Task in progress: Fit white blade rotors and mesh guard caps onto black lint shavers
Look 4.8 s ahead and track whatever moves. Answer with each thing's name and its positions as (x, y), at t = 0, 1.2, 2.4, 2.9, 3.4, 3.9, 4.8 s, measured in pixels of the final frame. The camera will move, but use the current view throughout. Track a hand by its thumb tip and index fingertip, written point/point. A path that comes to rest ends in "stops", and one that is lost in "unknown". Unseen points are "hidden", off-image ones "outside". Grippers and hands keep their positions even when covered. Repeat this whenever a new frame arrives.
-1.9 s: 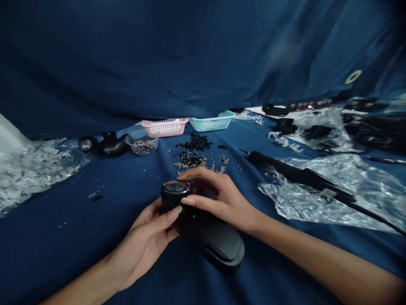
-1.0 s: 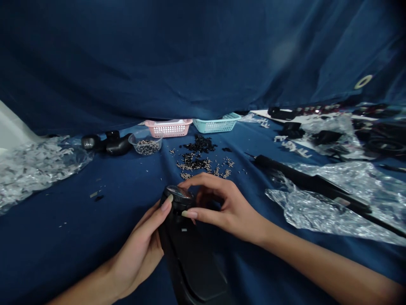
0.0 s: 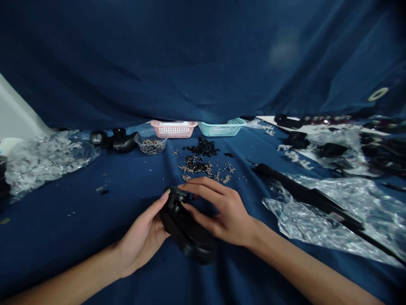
black lint shaver with mesh cap: (187, 227) (177, 225) (181, 217) (182, 217) (180, 219) (175, 218) (176, 220)
left hand: (169, 194)/(182, 196) (172, 192)/(176, 184) (151, 177)/(168, 182) (165, 189)/(169, 185) (164, 192)/(167, 191) (162, 195)/(169, 210) (139, 173)/(149, 186)
right hand: (187, 207)/(176, 193) (178, 217)/(181, 180) (180, 209)/(179, 174) (185, 204)/(179, 178) (185, 202)/(182, 178) (187, 204)/(184, 179) (183, 211)/(179, 192)

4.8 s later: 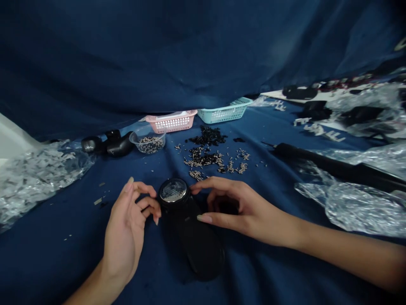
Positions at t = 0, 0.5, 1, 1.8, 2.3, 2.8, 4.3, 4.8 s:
black lint shaver with mesh cap: (192, 230) (195, 237) (191, 225) (180, 206) (181, 207) (180, 207) (149, 270) (161, 265)
left hand: (135, 178)/(151, 192) (193, 212)/(179, 180) (183, 217)/(166, 178) (172, 195)/(158, 169) (153, 180)/(162, 175) (156, 179)/(162, 173) (123, 173)/(178, 209) (131, 177)/(178, 197)
right hand: (199, 219)/(189, 193) (202, 228)/(189, 186) (207, 258)/(185, 191) (201, 221)/(202, 217) (202, 213)/(204, 215) (199, 213)/(203, 216) (197, 265)/(178, 203) (150, 260)/(144, 198)

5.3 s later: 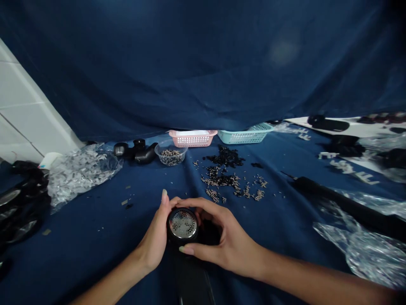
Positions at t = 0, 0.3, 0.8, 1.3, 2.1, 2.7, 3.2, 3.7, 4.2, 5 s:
black lint shaver with mesh cap: (189, 261) (189, 259) (196, 244) (192, 217) (181, 206) (184, 202) (182, 206) (182, 210) stops
left hand: (164, 191)/(185, 197) (165, 191)/(192, 204) (188, 206)/(189, 199) (191, 222)/(180, 184) (173, 201)/(168, 173) (162, 185)/(171, 173) (163, 187)/(173, 178) (167, 192)/(173, 180) stops
right hand: (182, 253)/(177, 208) (183, 250)/(177, 205) (186, 222)/(187, 194) (185, 230)/(186, 193) (187, 220)/(188, 219) (191, 213)/(190, 207) (190, 221)/(196, 208) (191, 225)/(199, 210) stops

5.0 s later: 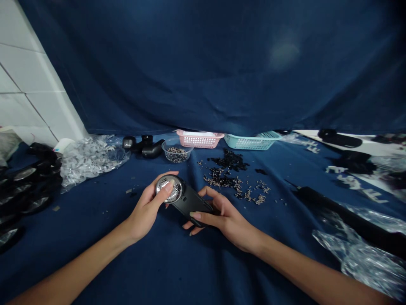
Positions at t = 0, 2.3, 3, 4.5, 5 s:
black lint shaver with open head: (152, 148) hidden (190, 189) (181, 232) (178, 227)
right hand: (191, 214)/(199, 203) (188, 225)/(183, 217) (211, 209)/(195, 195) (182, 231)/(201, 253) (182, 232)/(202, 249)

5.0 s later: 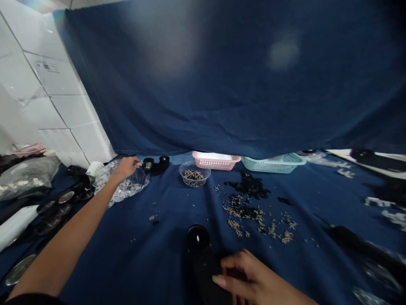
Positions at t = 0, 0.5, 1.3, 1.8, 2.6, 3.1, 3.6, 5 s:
black lint shaver with open head: (204, 267) (208, 274) (208, 274) (207, 270) (214, 293) (212, 289) (211, 282) (196, 272)
white blade rotor: (138, 163) (199, 218) (246, 239) (243, 242) (234, 212) (238, 218) (233, 222) (222, 236)
left hand: (145, 164)/(143, 161) (193, 221)/(202, 216) (237, 241)/(238, 232) (199, 259)/(200, 221) (215, 264)/(215, 230) (211, 266)/(216, 231) (207, 245)/(215, 226) (194, 220)/(216, 256)
right hand: (211, 278)/(230, 296) (228, 248)/(225, 228) (248, 250)/(246, 239) (247, 239)/(239, 234) (248, 214)/(241, 211) (245, 216)/(246, 219) (240, 221)/(240, 221) (225, 247)/(221, 222)

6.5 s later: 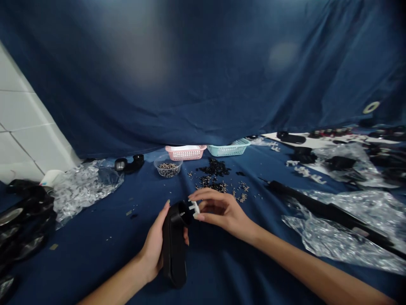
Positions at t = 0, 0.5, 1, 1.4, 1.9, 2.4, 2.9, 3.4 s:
black lint shaver with open head: (176, 244) (178, 250) (179, 249) (177, 247) (176, 253) (178, 257) (179, 258) (172, 250)
white blade rotor: (195, 209) (193, 215) (194, 216) (189, 213) (192, 221) (190, 219) (193, 218) (204, 200)
left hand: (170, 204)/(189, 229) (172, 205)/(190, 225) (172, 204)/(190, 226) (171, 205)/(190, 227) (175, 207)/(192, 222) (172, 210)/(187, 218) (176, 209)/(184, 213) (168, 206)/(187, 224)
right hand: (197, 222)/(192, 206) (197, 227)/(190, 206) (196, 226)/(188, 208) (194, 227)/(185, 200) (197, 236)/(187, 213) (191, 231)/(187, 211) (192, 229)/(191, 213) (208, 196)/(197, 188)

